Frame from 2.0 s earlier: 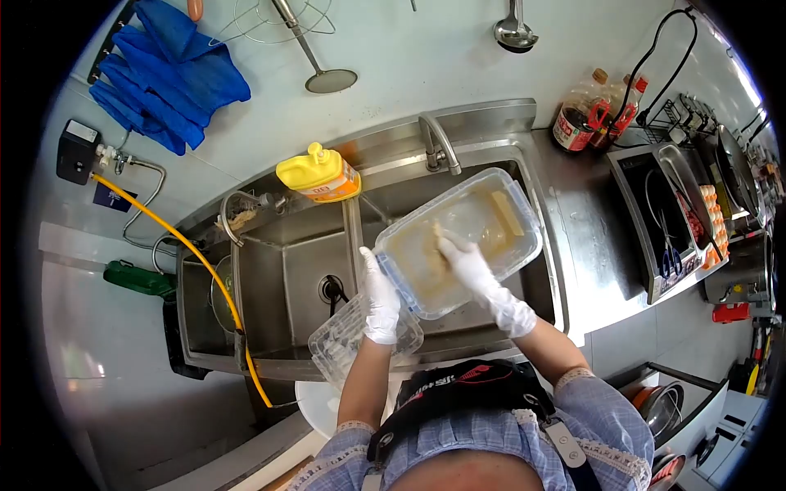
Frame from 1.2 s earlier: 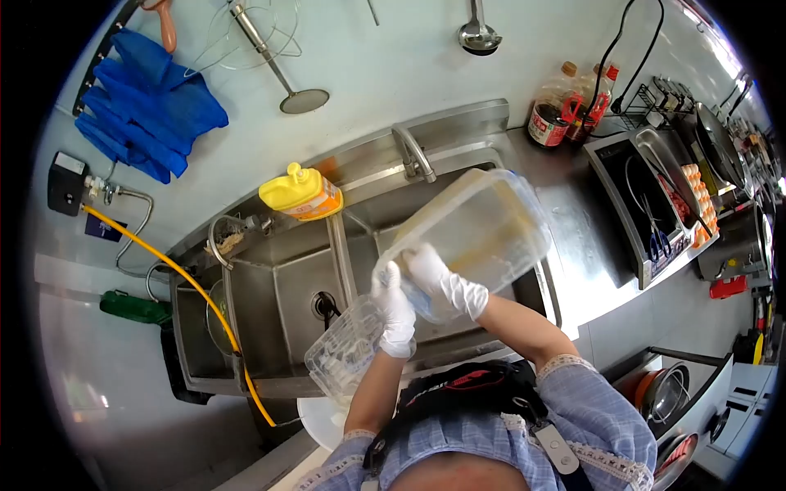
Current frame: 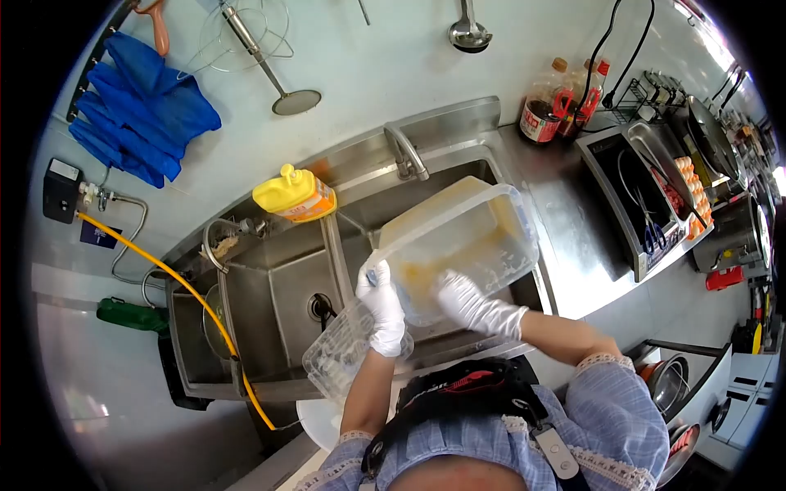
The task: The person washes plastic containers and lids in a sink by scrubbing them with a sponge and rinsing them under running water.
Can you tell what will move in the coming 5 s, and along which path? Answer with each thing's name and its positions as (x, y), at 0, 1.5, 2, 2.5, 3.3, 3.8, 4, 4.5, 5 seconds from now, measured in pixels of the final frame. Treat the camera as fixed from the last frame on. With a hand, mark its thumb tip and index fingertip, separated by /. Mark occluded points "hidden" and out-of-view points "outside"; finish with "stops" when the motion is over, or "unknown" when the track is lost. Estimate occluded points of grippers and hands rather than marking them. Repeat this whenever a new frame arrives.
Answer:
yellow sponge: (434, 282) (456, 263) (475, 253) (484, 262) (461, 284) (446, 297) (471, 283) (468, 272) (465, 261)
left hand: (380, 261)/(378, 256) (393, 261)/(388, 253) (388, 255)/(380, 246) (398, 238)/(388, 231) (429, 276)/(419, 273) (424, 272)/(418, 265) (411, 270)/(408, 264) (445, 290)/(431, 288) (394, 269)/(386, 263)
right hand: (443, 296)/(439, 290) (452, 273)/(447, 266) (463, 289)/(468, 260) (489, 277)/(485, 269) (439, 314)/(440, 297) (441, 331)/(439, 308) (475, 310)/(468, 293) (444, 309)/(445, 294) (459, 293)/(462, 268)

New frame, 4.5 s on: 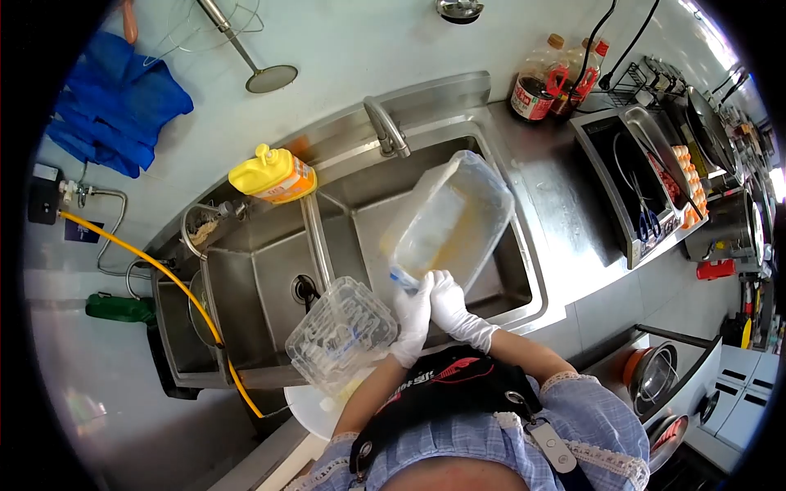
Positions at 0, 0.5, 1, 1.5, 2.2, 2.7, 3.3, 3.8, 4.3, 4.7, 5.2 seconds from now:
clear plastic container with blue latches: (451, 223) (431, 228) (440, 234) (454, 243) (468, 250) (458, 240) (467, 236) (466, 236) (469, 228) (472, 240) (463, 243)
yellow sponge: (453, 255) (450, 243) (464, 218) (443, 250) (405, 238) (397, 253) (399, 241) (447, 206) (427, 218) (460, 204) (435, 239)
left hand: (429, 273)/(414, 271) (373, 252)/(365, 245) (389, 259)/(379, 251) (388, 268)/(379, 257) (406, 273)/(400, 262) (394, 265)/(390, 256) (393, 263)/(389, 254) (398, 264)/(398, 259) (398, 256)/(405, 256) (406, 258)/(404, 254) (391, 258)/(391, 251)
right hand: (428, 292)/(429, 277) (444, 276)/(447, 250) (459, 231)/(457, 226) (448, 262)/(445, 255) (401, 242)/(396, 241) (402, 268)/(395, 260) (396, 235)/(391, 232) (439, 220)/(441, 219) (418, 212)/(414, 211) (451, 220)/(452, 214) (437, 253)/(430, 247)

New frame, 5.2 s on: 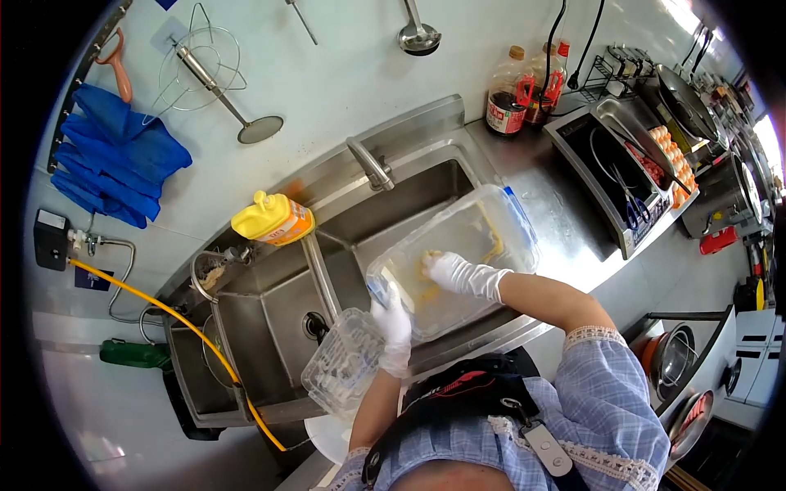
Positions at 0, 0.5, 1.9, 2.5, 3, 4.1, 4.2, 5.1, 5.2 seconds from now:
clear plastic container with blue latches: (454, 261) (450, 263) (457, 259) (447, 260) (446, 266) (449, 270) (440, 273) (448, 282) (448, 276)
yellow sponge: (430, 261) (416, 275) (419, 273) (453, 233) (459, 222) (437, 273) (456, 264) (473, 245) (473, 247)
right hand: (434, 275)/(427, 270) (422, 291)/(414, 285) (423, 279)/(422, 272) (450, 243)/(449, 237) (456, 235)/(456, 222) (437, 282)/(438, 277) (455, 272)/(454, 267) (478, 256)/(471, 242) (479, 260)/(475, 248)

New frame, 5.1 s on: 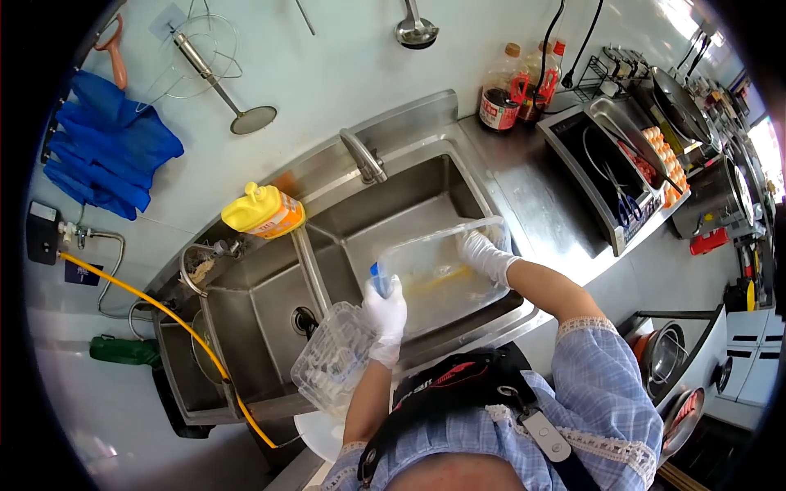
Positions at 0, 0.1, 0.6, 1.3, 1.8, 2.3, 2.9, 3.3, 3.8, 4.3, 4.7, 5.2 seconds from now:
clear plastic container with blue latches: (440, 275) (440, 269) (437, 263) (438, 259) (420, 247) (427, 241) (434, 243) (437, 240) (441, 246) (443, 256) (436, 240) (425, 238)
yellow sponge: (464, 239) (465, 242) (438, 263) (422, 270) (454, 245) (401, 294) (378, 253) (406, 230) (442, 207) (390, 262) (371, 260) (364, 267)
left hand: (392, 279)/(384, 283) (396, 276)/(387, 281) (384, 280)/(376, 275) (383, 280)/(374, 278) (366, 276)/(359, 273) (374, 267)/(367, 266) (386, 284)/(375, 273) (396, 287)/(386, 274) (398, 296)/(392, 281) (395, 294)/(384, 278) (365, 275)/(372, 270) (366, 280)/(365, 275)
right hand: (470, 250)/(463, 236) (470, 254)/(466, 242) (437, 276)/(438, 272) (429, 277)/(430, 270) (450, 258)/(449, 246) (402, 311)/(397, 304) (375, 260)/(369, 254) (405, 224)/(404, 214) (430, 209)/(428, 205) (392, 276)/(382, 269) (373, 267)/(365, 258) (367, 271)/(364, 265)

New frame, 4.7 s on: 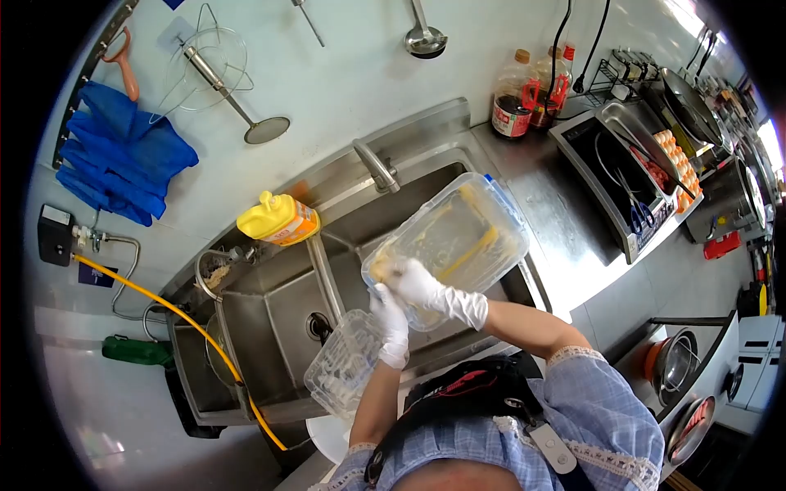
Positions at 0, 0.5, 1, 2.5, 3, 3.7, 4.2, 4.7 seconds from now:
clear plastic container with blue latches: (448, 249) (437, 247) (421, 238) (420, 242) (423, 266) (421, 264) (451, 260) (414, 274)
yellow sponge: (384, 269) (377, 275) (383, 300) (394, 314) (456, 286) hidden hidden hidden
left hand: (378, 284)/(386, 278) (379, 289)/(378, 283) (359, 288)/(368, 278) (366, 280)/(359, 268) (370, 267)/(364, 267) (415, 303)/(413, 298) (420, 300)/(416, 295) (403, 306)/(398, 306)
right hand: (386, 276)/(378, 267) (380, 279)/(377, 274) (386, 303)/(377, 294) (408, 317)/(396, 308) (462, 298)/(455, 291) (433, 337)/(431, 327) (428, 319)/(420, 313) (437, 358)/(421, 335)

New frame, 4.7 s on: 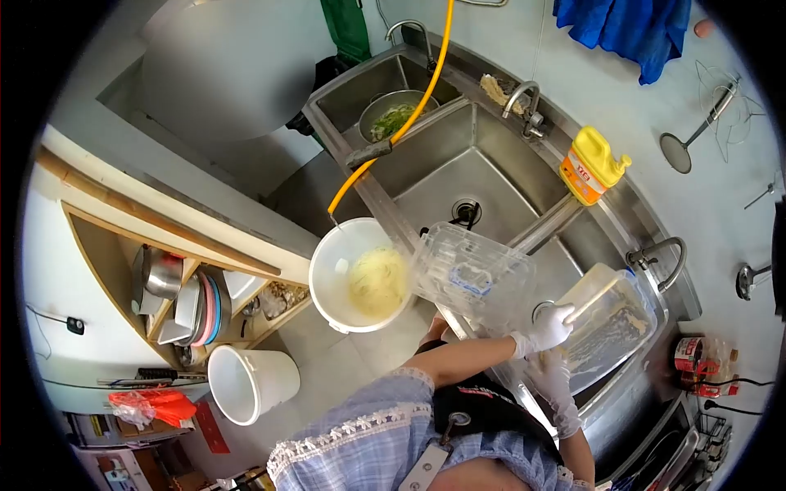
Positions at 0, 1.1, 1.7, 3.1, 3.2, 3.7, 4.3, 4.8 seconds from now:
clear plastic container with blue latches: (602, 327) (605, 327) (589, 351) (603, 334) (608, 339) (613, 365) (618, 353) (614, 344)
yellow sponge: hidden hidden (547, 325) (610, 368) (619, 370) (657, 335) (624, 313) (617, 320)
left hand: (570, 322)/(569, 317) (560, 334)/(555, 332) (561, 305)/(558, 304) (577, 294)/(569, 287) (589, 309)/(584, 290) (591, 334)/(582, 324) (593, 289)/(586, 312) (586, 284)/(576, 309)
right hand: (524, 365)/(540, 343) (546, 351)/(556, 348) (541, 326)/(541, 319) (604, 379)/(607, 372) (612, 379)/(612, 374) (641, 356)/(657, 340) (612, 339)/(619, 322) (609, 340)/(615, 329)

